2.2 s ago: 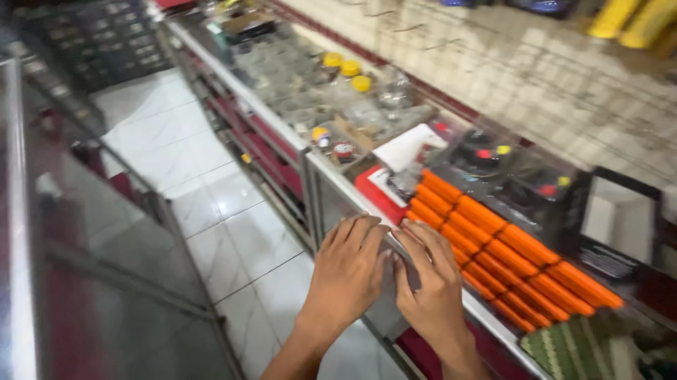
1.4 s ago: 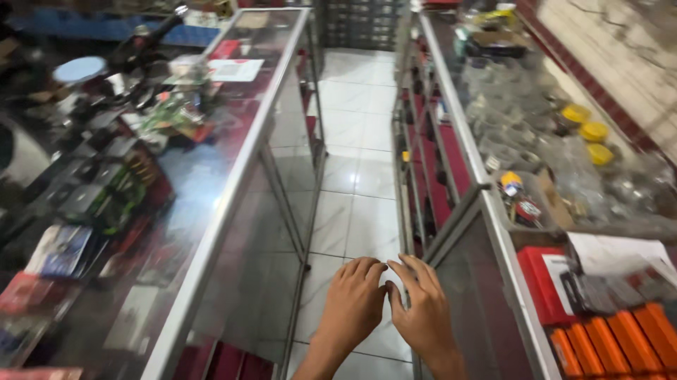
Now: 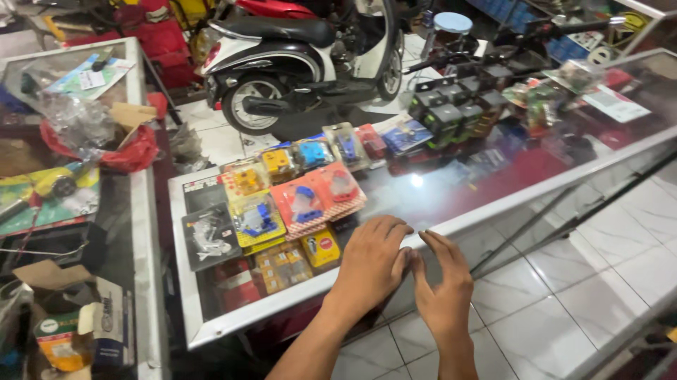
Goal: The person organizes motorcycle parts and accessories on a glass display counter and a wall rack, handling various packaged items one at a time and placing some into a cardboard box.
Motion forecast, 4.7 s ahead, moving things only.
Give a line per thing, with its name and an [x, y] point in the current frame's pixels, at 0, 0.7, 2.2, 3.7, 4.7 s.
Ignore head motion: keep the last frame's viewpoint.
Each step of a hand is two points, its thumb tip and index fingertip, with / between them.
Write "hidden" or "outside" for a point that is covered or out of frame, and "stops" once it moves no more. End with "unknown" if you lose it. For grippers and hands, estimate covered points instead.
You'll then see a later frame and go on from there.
gold part in black and checkered blister pack: [245, 179] [245, 179] [254, 183] [234, 121] [405, 232]
left hand: [406, 254]/[408, 232] [297, 183]/[294, 164] [259, 177]/[228, 164] [248, 116]/[194, 100] [403, 207]/[398, 208]
right hand: [413, 253]/[423, 232] [307, 182]/[302, 170] [262, 179]/[269, 168] [267, 165]/[260, 139] [394, 261]/[413, 240]

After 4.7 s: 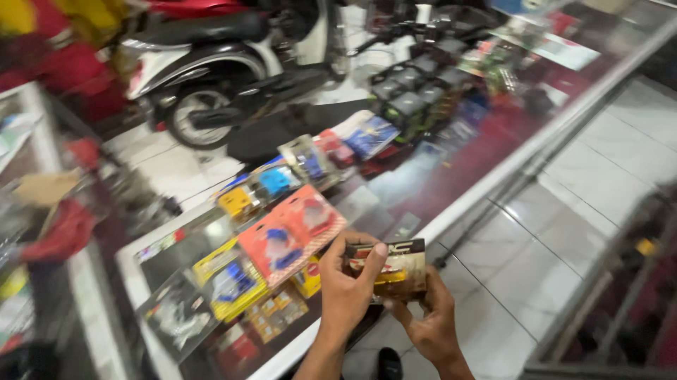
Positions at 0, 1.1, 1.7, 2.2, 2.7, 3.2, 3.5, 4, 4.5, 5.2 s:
gold part in black and checkered blister pack: [389, 270] outside outside outside hidden hidden hidden hidden hidden hidden
left hand: [382, 248]/[376, 248] outside outside outside unknown
right hand: [385, 301]/[399, 271] outside outside outside unknown

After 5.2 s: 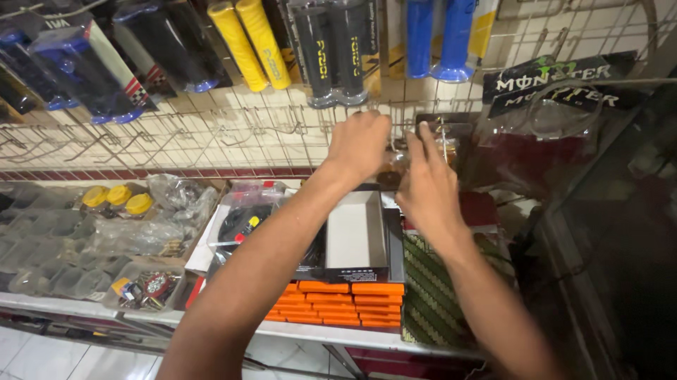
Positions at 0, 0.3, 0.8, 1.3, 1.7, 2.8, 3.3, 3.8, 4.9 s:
gold part in black and checkered blister pack: [395, 163] [397, 155] [393, 148] [393, 143] [394, 143] [346, 139] hidden hidden hidden
left hand: [387, 146]/[382, 133] [378, 141]/[380, 127] [376, 129]/[377, 124] [378, 127]/[377, 125] [377, 129]/[377, 121] [311, 192]/[311, 159] outside outside unknown
right hand: [411, 176]/[413, 130] [406, 180]/[405, 151] [392, 187]/[384, 156] [384, 180]/[382, 150] [385, 180]/[382, 150] [348, 221]/[330, 182] outside outside unknown

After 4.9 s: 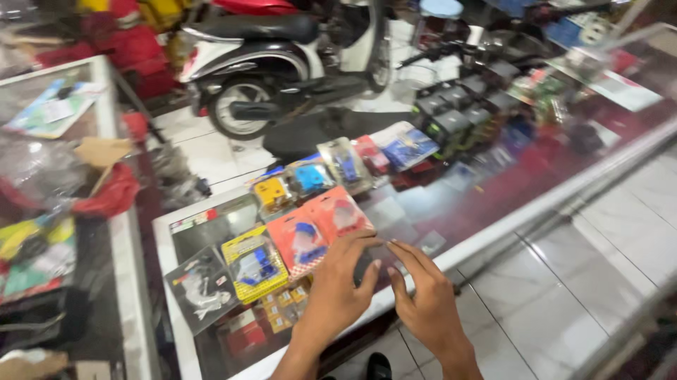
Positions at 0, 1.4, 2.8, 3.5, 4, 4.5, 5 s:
gold part in blue and yellow header pack: [272, 192] [263, 194] [447, 281] outside outside hidden hidden
left hand: [376, 266]/[377, 243] [258, 196]/[252, 205] [448, 285]/[441, 265] outside outside outside unknown
right hand: [390, 268]/[389, 241] [276, 197]/[266, 174] [455, 272]/[453, 271] outside outside outside unknown

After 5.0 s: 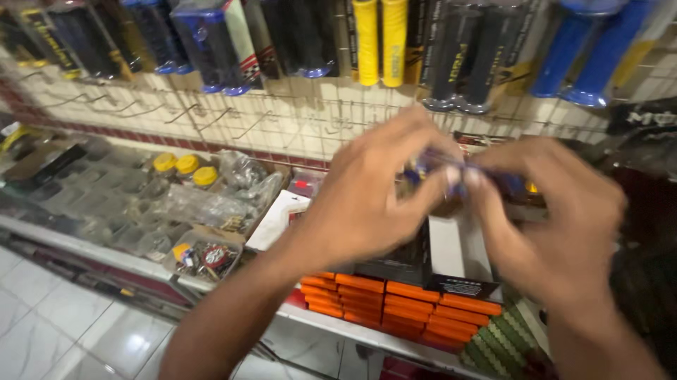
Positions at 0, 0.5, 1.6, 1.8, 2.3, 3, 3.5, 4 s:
gold part in blue and yellow header pack: [450, 188] [429, 162] [426, 180] [428, 182] [433, 174] [457, 158] [454, 152] [443, 150]
left hand: [449, 182]/[450, 168] [432, 148]/[438, 137] [430, 162]/[434, 153] [429, 160]/[431, 152] [432, 155]/[429, 147] [432, 155]/[435, 134] [432, 150]/[430, 131] [413, 166]/[417, 129]
right hand: [482, 178]/[484, 166] [451, 154]/[453, 150] [450, 167]/[450, 163] [450, 167]/[453, 159] [457, 165]/[456, 155] [454, 189]/[450, 166] [448, 196]/[452, 161] [436, 222]/[444, 178]

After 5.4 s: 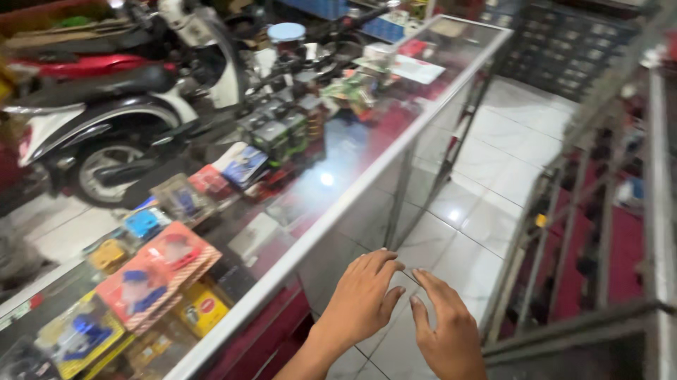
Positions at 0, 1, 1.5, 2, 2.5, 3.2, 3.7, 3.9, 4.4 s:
gold part in teal striped header pack: [108, 254] [108, 254] [108, 262] [58, 231] [136, 214] [353, 249] [537, 317] outside outside
left hand: [401, 292]/[400, 267] [95, 240]/[75, 245] [110, 255]/[93, 258] [72, 235]/[46, 239] [160, 223]/[105, 202] [355, 233]/[355, 238] [559, 309]/[548, 309] outside outside
right hand: [414, 299]/[416, 270] [139, 222]/[125, 216] [130, 235]/[125, 231] [105, 226]/[105, 218] [163, 202]/[160, 197] [364, 248]/[362, 248] [560, 322]/[564, 319] outside outside

